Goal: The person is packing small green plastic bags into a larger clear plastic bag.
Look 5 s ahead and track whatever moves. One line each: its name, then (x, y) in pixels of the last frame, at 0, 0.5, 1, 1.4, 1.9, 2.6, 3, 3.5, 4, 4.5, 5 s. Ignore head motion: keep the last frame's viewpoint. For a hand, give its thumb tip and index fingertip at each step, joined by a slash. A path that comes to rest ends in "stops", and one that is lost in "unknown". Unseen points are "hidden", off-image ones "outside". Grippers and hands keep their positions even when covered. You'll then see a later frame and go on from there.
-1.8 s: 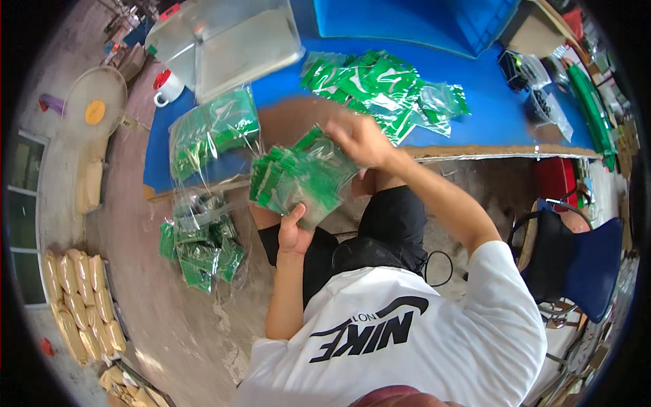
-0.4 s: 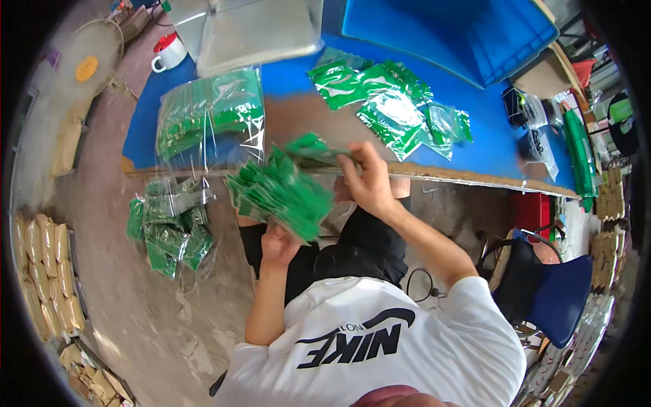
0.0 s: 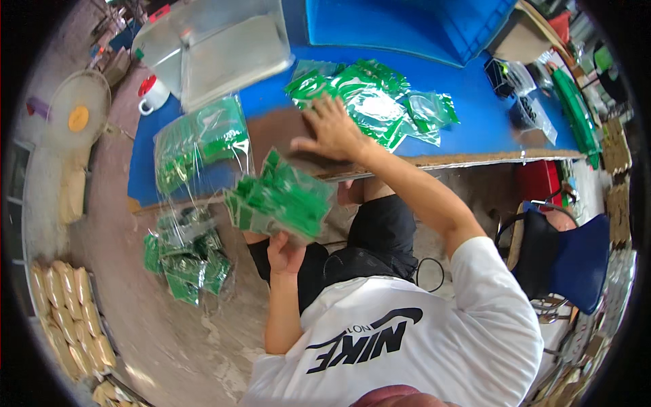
stack of small green plastic bags: (281, 199) (284, 187) (291, 188) (298, 183) (266, 127) (288, 123) (288, 130) (287, 109) (290, 130) (277, 207) (294, 213)
left hand: (278, 236)/(281, 212) (278, 222)/(282, 202) (283, 224)/(288, 201) (281, 222)/(292, 199) (291, 165)/(282, 141) (300, 154)/(264, 110) (304, 158)/(269, 116) (307, 150)/(277, 109) (311, 164)/(296, 132) (256, 185)/(273, 172) (300, 233)/(254, 194)
right hand: (297, 145)/(307, 114) (334, 144)/(344, 135) (393, 77)/(397, 76) (407, 98)/(406, 98) (309, 165)/(319, 108) (301, 160)/(308, 104) (304, 164)/(309, 110) (305, 147)/(310, 101) (310, 166)/(316, 128) (319, 177)/(273, 211) (311, 238)/(314, 169)

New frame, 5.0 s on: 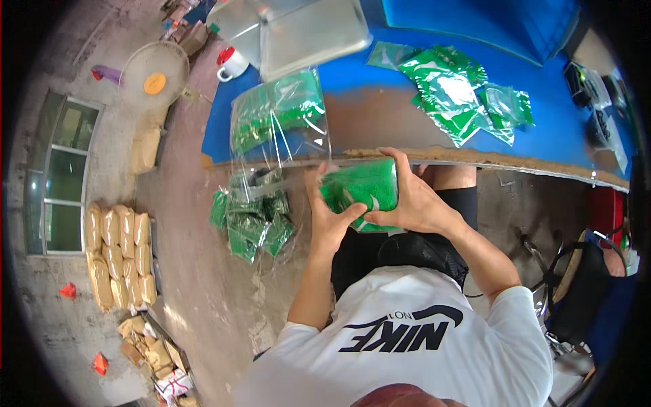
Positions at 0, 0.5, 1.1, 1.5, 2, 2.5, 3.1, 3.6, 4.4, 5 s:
stack of small green plastic bags: (360, 189) (347, 132) (387, 101) (390, 111) (360, 154) (350, 123) (325, 102) (323, 115) (324, 105) hidden
large clear bag of green bags: (278, 116) (278, 116) (280, 121) (281, 120) (286, 116) (290, 112) (307, 126) (310, 129) (312, 120) (311, 126)
left hand: (361, 209)/(326, 165) (289, 175)/(245, 163) (276, 153)/(273, 146) (320, 135)/(316, 131) (314, 130)/(313, 130) (316, 120)/(313, 119) (294, 95)/(281, 85) (269, 107)/(283, 102) (269, 99)/(290, 95) (281, 104)/(294, 98)
right hand: (371, 216)/(386, 149) (362, 155)/(392, 78) (387, 124)/(421, 81) (425, 108)/(411, 102) (368, 138)/(361, 127) (351, 120)/(354, 115) (336, 88)/(331, 95) (324, 95)/(340, 103) (334, 97)/(358, 83) (341, 120)/(359, 87)

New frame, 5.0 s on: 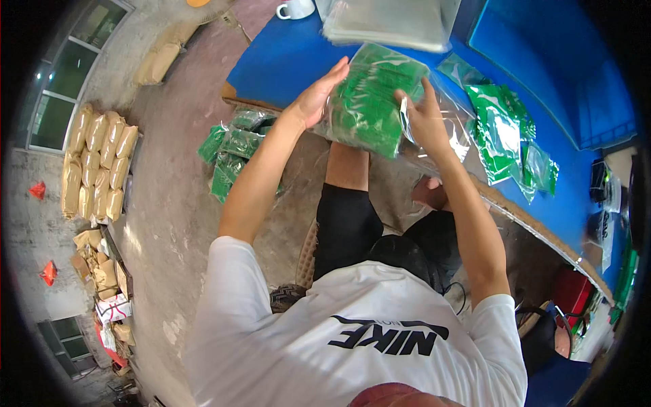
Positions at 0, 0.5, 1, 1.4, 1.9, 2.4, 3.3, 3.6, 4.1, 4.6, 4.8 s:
large clear bag of green bags: (374, 102) (391, 112) (407, 102) (394, 99) (388, 97) (385, 95) (379, 90) (379, 94) (386, 97) (398, 91) (401, 94)
left hand: (345, 65)/(354, 64) (371, 99)/(366, 60) (385, 100)/(402, 69) (355, 183)/(327, 154) (347, 190)/(331, 168) (338, 186)/(322, 165) (330, 184)/(323, 172) (318, 181)/(310, 168) (359, 83)/(333, 53) (406, 112)/(426, 90) (400, 109)/(415, 88)
right hand: (396, 108)/(422, 85) (420, 167)/(424, 139) (385, 169)/(387, 154) (370, 161)/(376, 144) (344, 164)/(340, 135) (359, 148)/(355, 130) (347, 183)/(343, 175) (339, 191)/(341, 185) (484, 243)/(484, 246) (498, 262)/(494, 261) (483, 199)/(486, 192)

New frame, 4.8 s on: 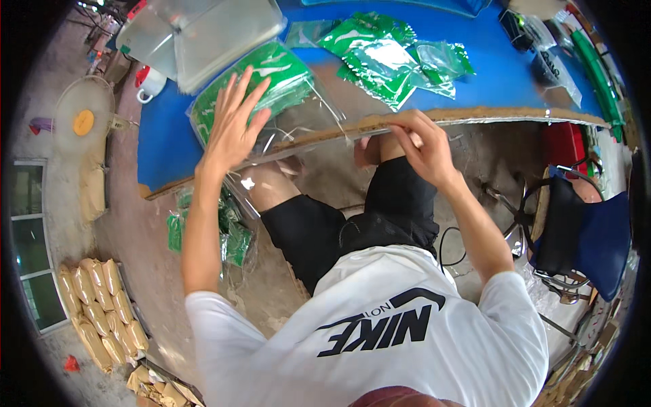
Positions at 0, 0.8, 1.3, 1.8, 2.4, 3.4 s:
large clear bag of green bags: (256, 98) (247, 106) (202, 83) (230, 92) (249, 130) (256, 139)
left hand: (264, 111)/(266, 83) (224, 182)/(224, 175) (98, 117)/(105, 107) (129, 112)/(138, 107) (172, 181)/(182, 182) (203, 139)/(178, 143)
right hand: (400, 129)/(398, 121) (344, 94)/(338, 88) outside outside (300, 89)/(322, 103) (276, 89)/(300, 56)

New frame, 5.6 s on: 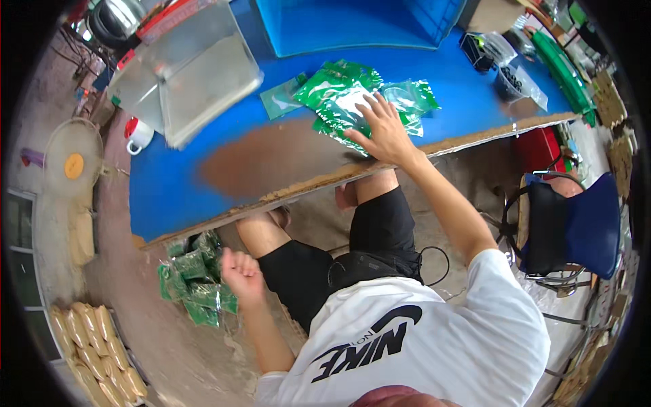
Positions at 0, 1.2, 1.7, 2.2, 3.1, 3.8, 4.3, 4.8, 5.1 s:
bunch of loose small green plastic bags: (351, 104) (311, 179) (291, 212) (283, 208) (246, 233) (284, 222) (297, 204) (293, 208) (285, 200)
left hand: (224, 250)/(231, 266) (310, 220)/(304, 200) (302, 218)/(292, 204) (277, 216)/(288, 200) (247, 246)/(254, 234) (285, 237)/(283, 221) (298, 219)/(300, 205) (302, 227)/(287, 208) (298, 212)/(290, 200)
right hand: (348, 133)/(357, 108) (339, 157)/(340, 150) (369, 174)/(366, 157) (308, 234)/(298, 219) (356, 202)/(347, 195) (391, 143)/(399, 140) (342, 219)/(339, 168) (392, 174)/(385, 141) (317, 174)/(318, 171)

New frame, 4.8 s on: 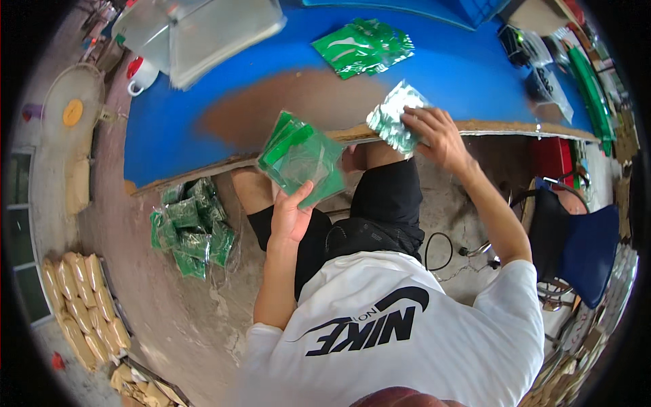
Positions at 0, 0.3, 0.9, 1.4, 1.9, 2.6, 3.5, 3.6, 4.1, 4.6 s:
bunch of loose small green plastic bags: (301, 161) (296, 150) (313, 190) (249, 194) (268, 184) (272, 171) (265, 163) (257, 175) (258, 160) (277, 103)
left hand: (308, 183)/(294, 160) (306, 166)/(298, 152) (295, 195)/(287, 176) (258, 210)/(262, 181) (277, 202)/(261, 180) (278, 195)/(271, 174) (272, 189)/(261, 166) (270, 198)/(256, 174) (278, 175)/(263, 158) (281, 117)/(264, 89)
right hand: (411, 143)/(410, 108) (334, 127)/(335, 124) (312, 166)/(305, 146) (289, 161)/(280, 142) (297, 119)/(319, 79) (354, 55)/(348, 29) (343, 80)/(352, 48) (351, 106)/(355, 65) (274, 160)/(283, 156) (295, 128)/(297, 79)

